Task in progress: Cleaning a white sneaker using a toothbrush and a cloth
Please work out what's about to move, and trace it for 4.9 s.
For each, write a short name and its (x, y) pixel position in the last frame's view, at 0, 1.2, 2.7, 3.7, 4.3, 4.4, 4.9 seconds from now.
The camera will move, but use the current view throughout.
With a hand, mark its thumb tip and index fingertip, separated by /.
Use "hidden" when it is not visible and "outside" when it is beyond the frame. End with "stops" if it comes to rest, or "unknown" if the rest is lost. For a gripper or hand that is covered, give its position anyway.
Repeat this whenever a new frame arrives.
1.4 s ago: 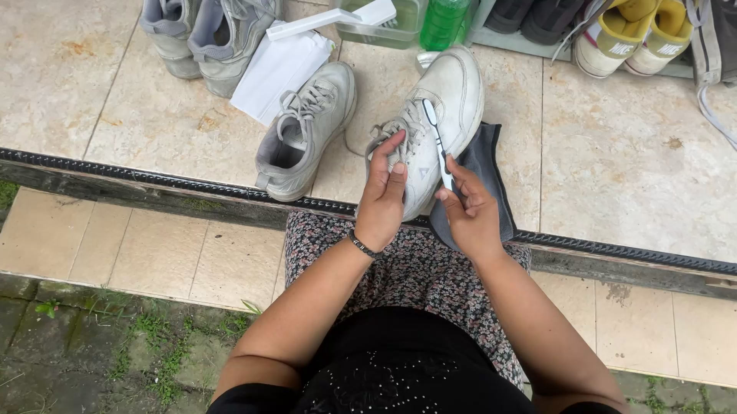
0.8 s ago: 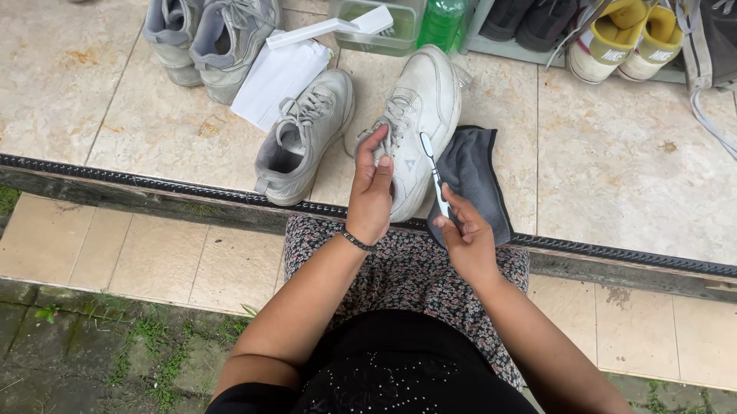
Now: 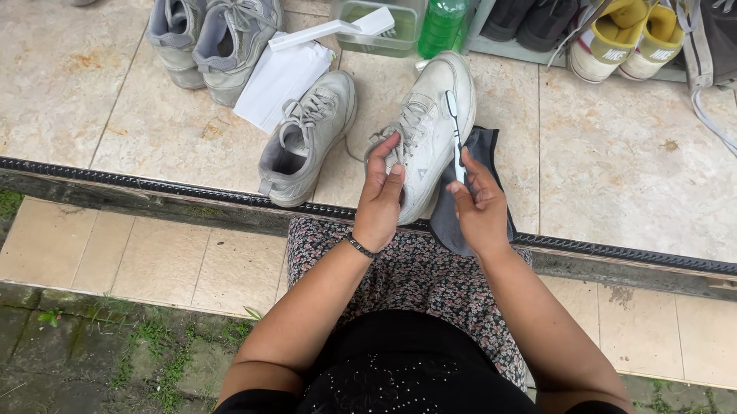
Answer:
white sneaker: (432, 132) (415, 128) (407, 135) (395, 131) (391, 129) stops
white and dark toothbrush: (457, 140) (412, 220) (437, 216) (417, 201) (411, 164) (411, 174) (412, 176)
left hand: (399, 166)/(396, 134) (351, 144)/(372, 119) (396, 190)/(392, 153) (391, 185)/(392, 151) (392, 187)/(388, 153) stops
right hand: (455, 185)/(466, 152) (418, 257)/(421, 221) (434, 254)/(445, 217) (420, 241)/(427, 206) (414, 205)/(422, 166) (416, 216)/(421, 179) (423, 219)/(422, 181)

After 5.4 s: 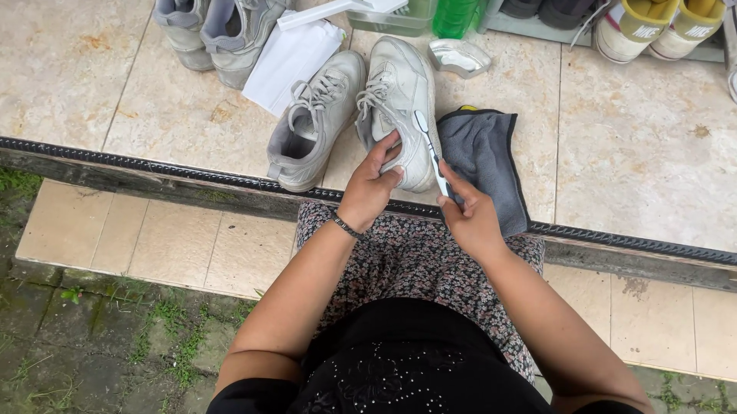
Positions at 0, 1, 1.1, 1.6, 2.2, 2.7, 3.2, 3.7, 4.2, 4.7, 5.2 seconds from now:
white and dark toothbrush: (434, 158) (444, 114) (443, 136) (445, 110) (442, 98) (440, 160) (434, 172) (425, 123) (426, 151) (434, 131) (439, 141)
right hand: (444, 199)/(443, 163) (454, 152)/(453, 116) (455, 176)/(451, 138) (455, 149)/(453, 113) (455, 134)/(448, 99) (457, 202)/(451, 168) (462, 212)/(445, 177) (445, 159)/(431, 122) (439, 193)/(437, 157) (452, 167)/(449, 136) (464, 176)/(457, 149)

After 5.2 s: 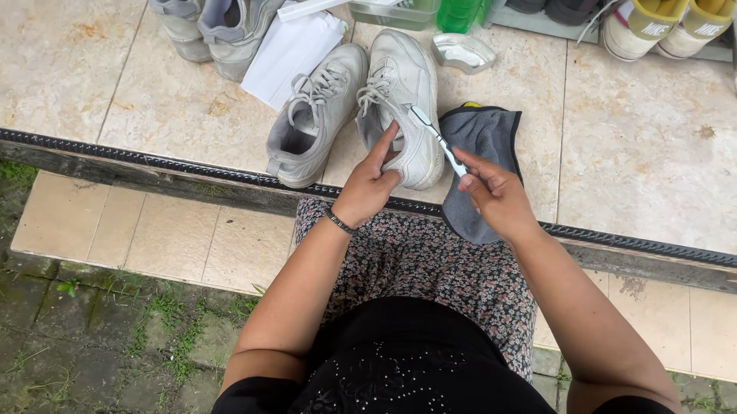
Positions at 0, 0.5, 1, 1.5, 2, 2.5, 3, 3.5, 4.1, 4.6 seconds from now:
white sneaker: (403, 107) (404, 111) (406, 109) (407, 107) (403, 109) (402, 107) (425, 105) stops
white and dark toothbrush: (441, 141) (436, 137) (438, 124) (447, 143) (442, 172) (451, 197) (450, 196) (444, 198) (470, 187) (481, 187)
left hand: (395, 174)/(396, 118) (395, 175)/(398, 119) (398, 175)/(404, 118) (396, 174)/(400, 118) (394, 175)/(395, 120) (401, 169)/(408, 157) (409, 143)/(423, 131) (415, 141)/(427, 124) (439, 154)/(428, 125) (447, 158)/(434, 124)
right hand: (465, 177)/(458, 151) (463, 164)/(452, 139) (475, 149)/(458, 130) (485, 169)/(465, 147) (475, 201)/(458, 176) (456, 238)/(460, 204) (451, 239)/(458, 204) (448, 242)/(454, 207) (487, 234)/(489, 198) (496, 232)/(497, 196)

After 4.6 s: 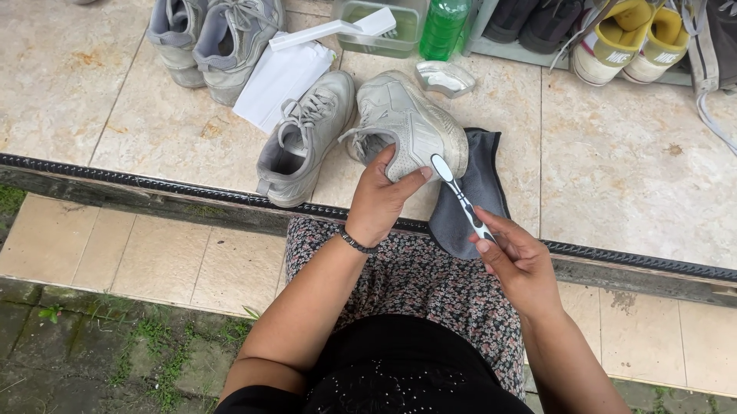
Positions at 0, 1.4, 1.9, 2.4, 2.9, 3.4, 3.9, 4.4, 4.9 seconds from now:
white sneaker: (409, 127) (412, 129) (412, 129) (413, 130) (414, 122) (413, 116) (416, 113) (416, 111) (416, 107)
white and dark toothbrush: (464, 201) (470, 194) (471, 204) (472, 207) (479, 182) (449, 159) (465, 180) (466, 188) (442, 196)
left hand: (430, 175)/(417, 143) (434, 178)/(423, 149) (433, 182)/(422, 148) (437, 183)/(426, 147) (414, 147)/(415, 129) (411, 137)/(411, 116) (408, 142)/(412, 121) (406, 137)/(413, 118) (382, 123)/(406, 107)
right hand: (480, 244)/(479, 210) (483, 235)/(479, 200) (494, 241)/(483, 209) (506, 244)/(491, 216) (491, 226)/(491, 191) (460, 207)/(462, 174) (479, 226)/(480, 188) (478, 237)/(480, 201) (451, 243)/(452, 206)

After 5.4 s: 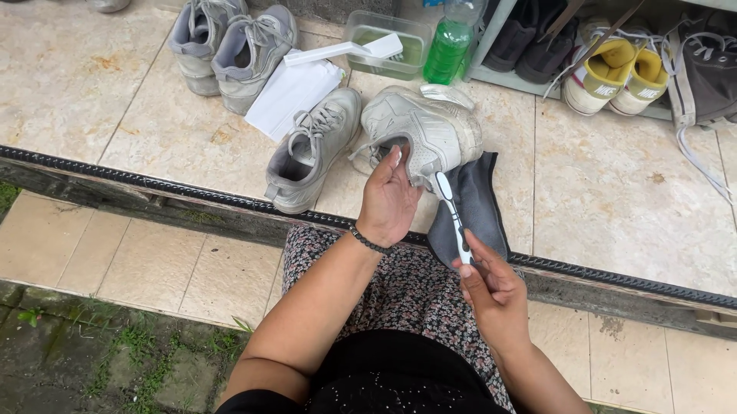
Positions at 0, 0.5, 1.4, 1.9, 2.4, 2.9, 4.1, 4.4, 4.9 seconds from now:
white sneaker: (420, 131) (431, 136) (437, 125) (439, 136) (434, 140) (432, 135) (433, 136) (435, 140) (444, 129)
white and dark toothbrush: (455, 219) (452, 201) (461, 221) (464, 182) (467, 210) (467, 218) (471, 206) (468, 194) (484, 218)
left hand: (392, 152)/(419, 145) (418, 149)/(424, 152) (389, 141)/(442, 154) (402, 148)/(458, 131) (398, 156)/(453, 133) (385, 159)/(449, 138) (380, 161)/(444, 133) (392, 156)/(449, 139) (410, 140)/(420, 130)
right hand: (460, 272)/(467, 235) (455, 247)/(465, 213) (461, 271)/(468, 236) (472, 227)/(479, 195) (475, 256)/(480, 223) (475, 263)/(480, 230) (477, 250)/(483, 218) (472, 240)/(479, 206) (488, 258)/(494, 230)

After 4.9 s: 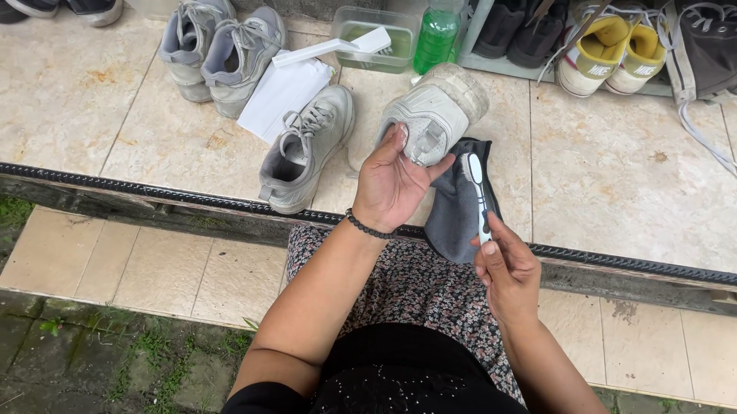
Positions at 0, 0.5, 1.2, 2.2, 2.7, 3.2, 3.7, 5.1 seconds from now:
white sneaker: (433, 115) (437, 112) (437, 113) (439, 115) (425, 110) (420, 109) (416, 109) (438, 136)
white and dark toothbrush: (481, 202) (440, 184) (433, 192) (454, 171) (444, 181) (436, 180) (440, 167) (462, 168)
left hand: (401, 129)/(410, 118) (404, 132)/(419, 112) (391, 130)/(410, 136) (402, 143)/(424, 117) (383, 139)/(409, 116) (390, 150)/(397, 143) (388, 146)/(395, 120) (411, 153)/(420, 143)
right hand: (487, 243)/(492, 215) (451, 223)/(454, 197) (445, 233)/(445, 207) (461, 212)/(466, 186) (449, 220)/(455, 195) (442, 220)/(447, 194) (449, 207)/(453, 182) (473, 206)/(476, 179)

